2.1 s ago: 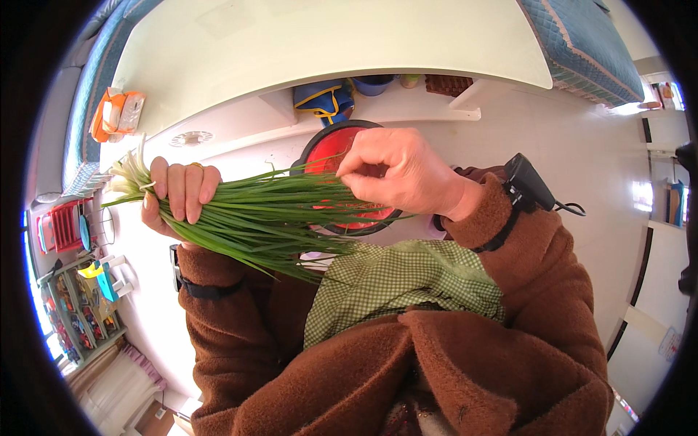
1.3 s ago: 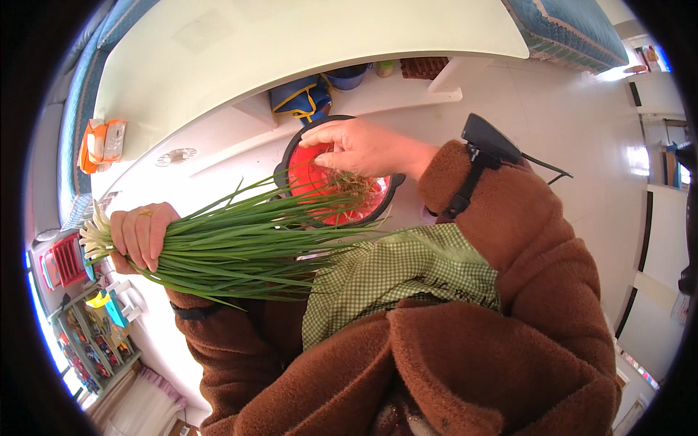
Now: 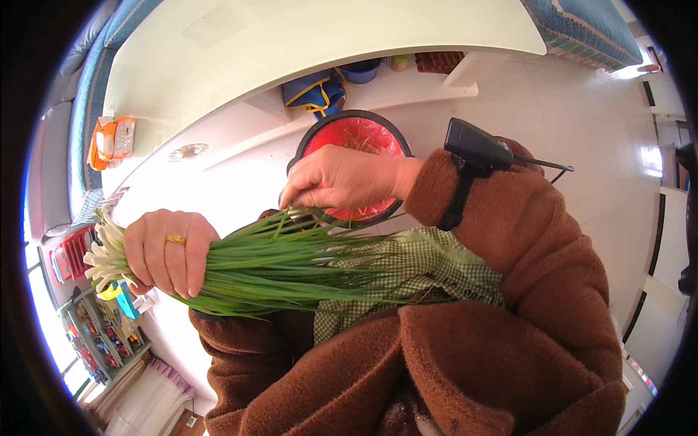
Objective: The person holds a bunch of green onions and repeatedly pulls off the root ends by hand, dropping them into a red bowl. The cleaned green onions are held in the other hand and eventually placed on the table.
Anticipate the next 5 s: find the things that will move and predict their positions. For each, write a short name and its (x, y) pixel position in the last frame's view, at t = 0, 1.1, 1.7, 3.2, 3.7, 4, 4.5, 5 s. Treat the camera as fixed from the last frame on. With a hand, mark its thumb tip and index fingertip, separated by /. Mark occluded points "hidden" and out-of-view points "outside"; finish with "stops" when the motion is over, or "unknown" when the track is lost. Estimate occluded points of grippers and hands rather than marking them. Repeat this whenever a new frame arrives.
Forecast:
bunch of green onions: (227, 268) (241, 163) (246, 161) stops
left hand: (133, 291)/(146, 277) (149, 179)/(171, 160) (151, 176)/(174, 157) (153, 174)/(177, 154) (152, 174)/(176, 152) (153, 172)/(179, 151) stops
right hand: (297, 203)/(283, 204) (352, 152)/(352, 155) (332, 162)/(335, 173) (347, 143)/(347, 155) (338, 177)/(345, 194) (342, 188)/(341, 200) (351, 160)/(344, 167) (341, 167)/(335, 172)

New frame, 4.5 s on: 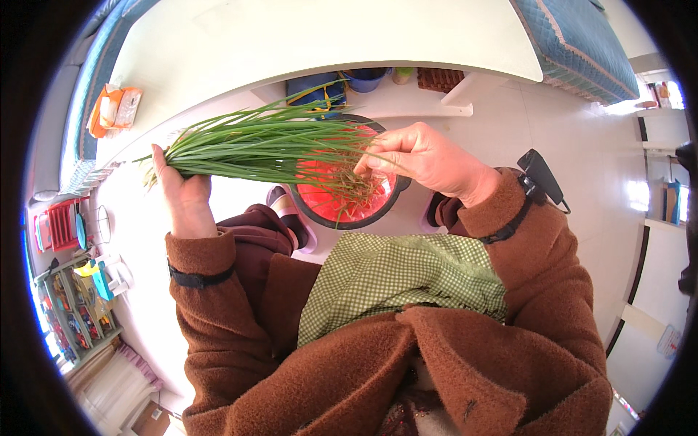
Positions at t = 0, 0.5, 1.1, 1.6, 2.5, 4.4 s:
bunch of green onions: (246, 147) (248, 148) (246, 149) (256, 150) (255, 151) (249, 172)
left hand: (154, 146)/(179, 134) (156, 144)/(182, 132) (160, 138)/(178, 139) (180, 124)/(201, 128) (172, 130)/(192, 136) (159, 156)/(158, 144)
right hand: (368, 162)/(357, 168) (358, 167)/(349, 172) (377, 149)/(376, 152) (314, 160)/(314, 147) (348, 124)/(345, 128) (337, 188)/(311, 163)

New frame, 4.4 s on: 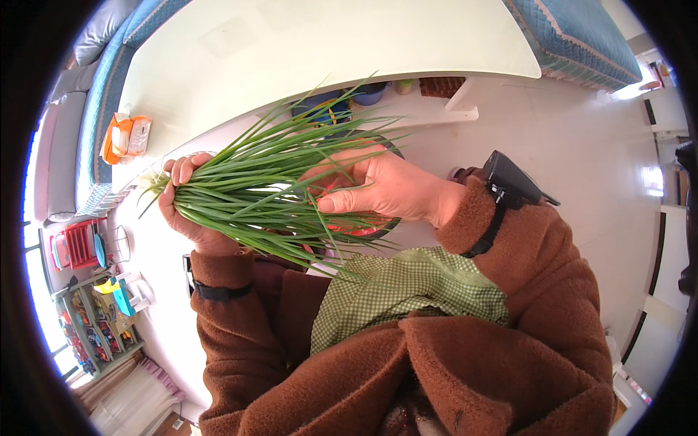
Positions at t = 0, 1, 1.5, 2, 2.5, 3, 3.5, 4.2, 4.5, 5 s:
bunch of green onions: (253, 194) (253, 195) (255, 197) (254, 196) (253, 195) (256, 194) (255, 195) (269, 206) (268, 211) (268, 215)
left hand: (170, 185)/(169, 174) (177, 181)/(178, 165) (180, 179)/(181, 165) (179, 180)/(182, 168) (182, 179)/(183, 170) (183, 177)/(186, 165) (183, 177)/(186, 167) (202, 172)/(209, 163) (199, 177)/(206, 164) (197, 180)/(205, 165)
right hand: (326, 206)/(304, 183) (331, 177)/(318, 165) (313, 205)/(301, 190) (311, 175)/(307, 167) (317, 162)/(312, 157) (315, 186)/(309, 172) (319, 196)/(314, 180) (321, 199)/(326, 197) (326, 200)/(336, 202) (331, 211)/(340, 210)

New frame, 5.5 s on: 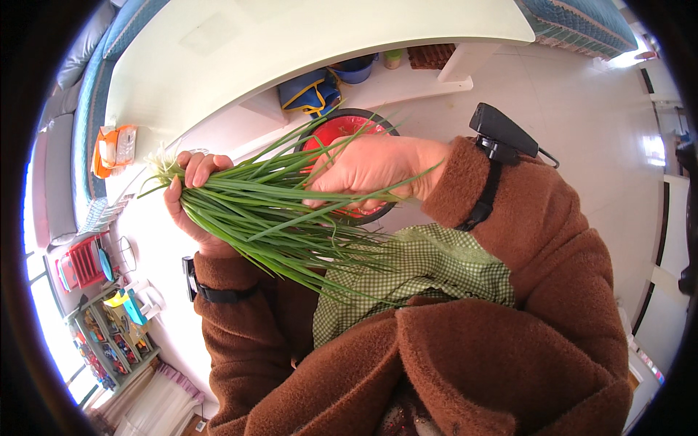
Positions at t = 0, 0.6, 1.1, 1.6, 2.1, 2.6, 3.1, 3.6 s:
bunch of green onions: (251, 208) (250, 205) (228, 199) (228, 188) (229, 182) (230, 189) (222, 204) (221, 210)
left hand: (175, 184)/(182, 164) (172, 186)/(176, 169) (147, 198)/(148, 190) (142, 197)/(151, 194) (147, 191)/(159, 185) (148, 195)/(156, 201) (135, 207)/(139, 209) (129, 215)/(134, 220)
right hand: (309, 198)/(318, 212) (310, 177)/(318, 180) (334, 151)/(353, 160) (344, 162)/(347, 157) (340, 143)/(338, 142) (350, 109)/(344, 112) (357, 101)/(351, 102) (360, 196)/(355, 187)

